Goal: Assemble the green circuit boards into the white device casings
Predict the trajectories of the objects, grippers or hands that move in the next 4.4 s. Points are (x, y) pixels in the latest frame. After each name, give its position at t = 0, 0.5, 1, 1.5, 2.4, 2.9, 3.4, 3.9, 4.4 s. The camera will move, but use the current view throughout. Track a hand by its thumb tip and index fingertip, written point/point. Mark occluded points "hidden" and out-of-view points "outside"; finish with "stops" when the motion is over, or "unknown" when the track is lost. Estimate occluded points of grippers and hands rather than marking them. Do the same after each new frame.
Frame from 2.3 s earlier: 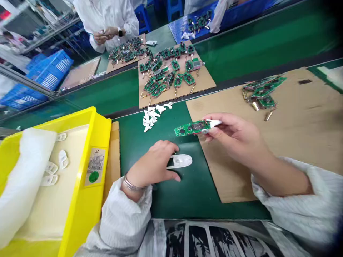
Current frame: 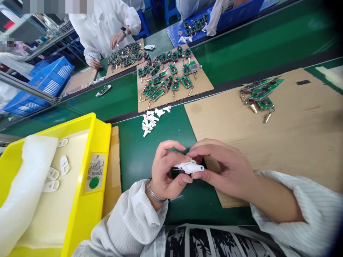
green circuit board with white tip: (179, 171) (184, 172) (173, 153) (179, 154) (179, 152) (181, 152) (178, 151) (178, 147) (179, 152)
white device casing: (185, 166) (189, 170) (175, 155) (180, 156) (180, 154) (183, 152) (179, 153) (179, 145) (180, 156)
left hand: (191, 176)/(192, 161) (193, 177)/(200, 165) (163, 140)/(169, 136) (169, 146)/(171, 143) (168, 144)/(170, 140) (170, 145)/(172, 142) (166, 139)/(170, 137) (168, 137)/(169, 136) (175, 143)/(177, 139)
right hand: (191, 174)/(189, 161) (197, 173)/(197, 178) (186, 165)/(178, 155) (183, 160)/(181, 159) (179, 159)/(179, 158) (182, 161)/(179, 161) (186, 151)/(183, 152) (187, 171)/(183, 177) (186, 148)/(189, 153)

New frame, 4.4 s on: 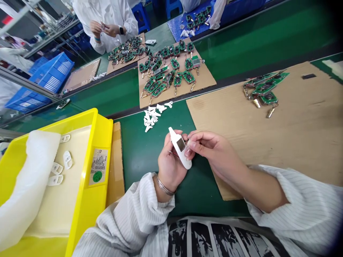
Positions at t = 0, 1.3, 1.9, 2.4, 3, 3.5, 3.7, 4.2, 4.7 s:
green circuit board with white tip: (181, 145) (189, 154) (189, 157) (146, 131) (102, 104) (102, 104) (102, 104) (102, 104) hidden
white device casing: (182, 150) (190, 159) (189, 160) (150, 135) (102, 105) stops
green circuit board with metal probe: (269, 99) (269, 99) (269, 99) (269, 99) (268, 95) (173, 146) (176, 158) (181, 145) (187, 142)
left hand: (177, 137)/(179, 134) (190, 145)/(192, 142) (192, 150)/(197, 149) unknown
right hand: (188, 141)/(192, 146) (186, 146)/(191, 137) (188, 161)/(182, 138) (256, 120)/(251, 120) (255, 105)/(247, 92) (194, 151)/(178, 150) (191, 159)/(181, 165) (193, 141)/(188, 136) (192, 139)/(196, 141)

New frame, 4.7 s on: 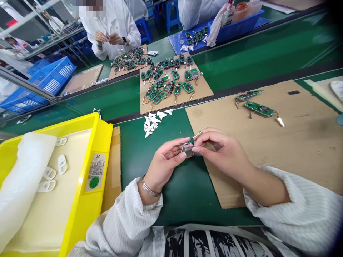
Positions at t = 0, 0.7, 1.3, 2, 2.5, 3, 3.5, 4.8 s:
green circuit board with metal probe: (188, 149) (188, 152) (188, 153) (170, 144) (137, 141) (133, 140) (148, 142) (178, 151)
pile of small white plastic tips: (154, 121) (154, 121) (154, 121) (154, 121) (154, 121) (154, 138) (178, 156) (183, 165)
left hand: (188, 154)/(189, 140) (192, 159)/(190, 141) (190, 157)/(187, 142) (169, 136)/(165, 135) (136, 133)/(134, 134) (125, 131)/(125, 133) (142, 132)/(145, 129) (186, 156)/(183, 146)
right hand: (192, 146)/(195, 148) (190, 151)/(194, 151) (190, 152)/(188, 145) (188, 160)/(191, 165) (164, 140)/(164, 134) (154, 147)/(151, 140) (185, 142)/(176, 142) (190, 146)/(190, 146)

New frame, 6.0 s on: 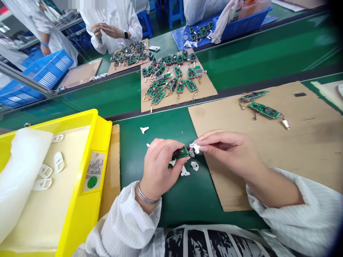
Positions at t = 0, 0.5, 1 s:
right hand: (198, 148)/(197, 146) (199, 151)/(195, 157) (197, 148)/(186, 147)

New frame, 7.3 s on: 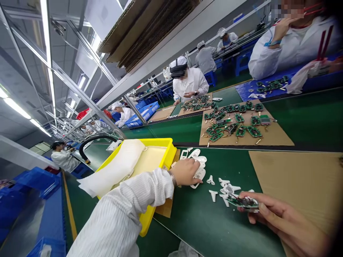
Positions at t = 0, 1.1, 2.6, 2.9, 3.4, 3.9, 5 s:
green circuit board with metal probe: (243, 203) (235, 187) (242, 187) (241, 186) (242, 187) (245, 187) (240, 193)
small white plastic tip: (259, 207) (258, 189) (257, 186) (260, 186) (259, 187) (260, 187) (256, 199)
white device casing: hidden (225, 179) (240, 185) (241, 183) (243, 184) (245, 184) (245, 192)
left hand: (202, 181)/(198, 167) (236, 192)/(226, 179) (251, 192)/(257, 189) (249, 191)/(255, 190) (250, 194)/(256, 189) (248, 195)/(256, 188) (251, 202)/(256, 191)
right hand: (254, 200)/(237, 197) (251, 188)/(238, 181) (259, 188)/(244, 177) (254, 187)/(250, 181) (255, 190)/(252, 183) (255, 190)/(254, 182) (251, 196)/(251, 201)

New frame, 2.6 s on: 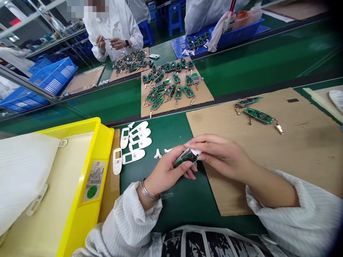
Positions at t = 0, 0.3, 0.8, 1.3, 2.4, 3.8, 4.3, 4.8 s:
green circuit board with metal probe: (184, 158) (184, 157) (185, 158) (187, 158) (185, 172) (180, 157) (182, 157) (182, 159)
small white plastic tip: (196, 152) (199, 151) (198, 153) (200, 153) (200, 173) (166, 143) (169, 145) (169, 144)
white device casing: (182, 155) (184, 154) (185, 155) (187, 155) (189, 169) (182, 160) (185, 157) (184, 163)
left hand: (193, 160)/(195, 153) (191, 160)/(194, 154) (192, 163)/(195, 155) (190, 164)/(196, 154) (196, 180)/(198, 163) (172, 147)/(169, 148) (174, 149)/(171, 149) (173, 150)/(171, 149)
right hand: (199, 154)/(186, 147) (195, 156)/(192, 150) (196, 159)/(193, 152) (196, 158)/(195, 150) (196, 172)/(195, 175) (180, 163)/(180, 164) (182, 166)/(183, 167) (185, 161)/(184, 171)

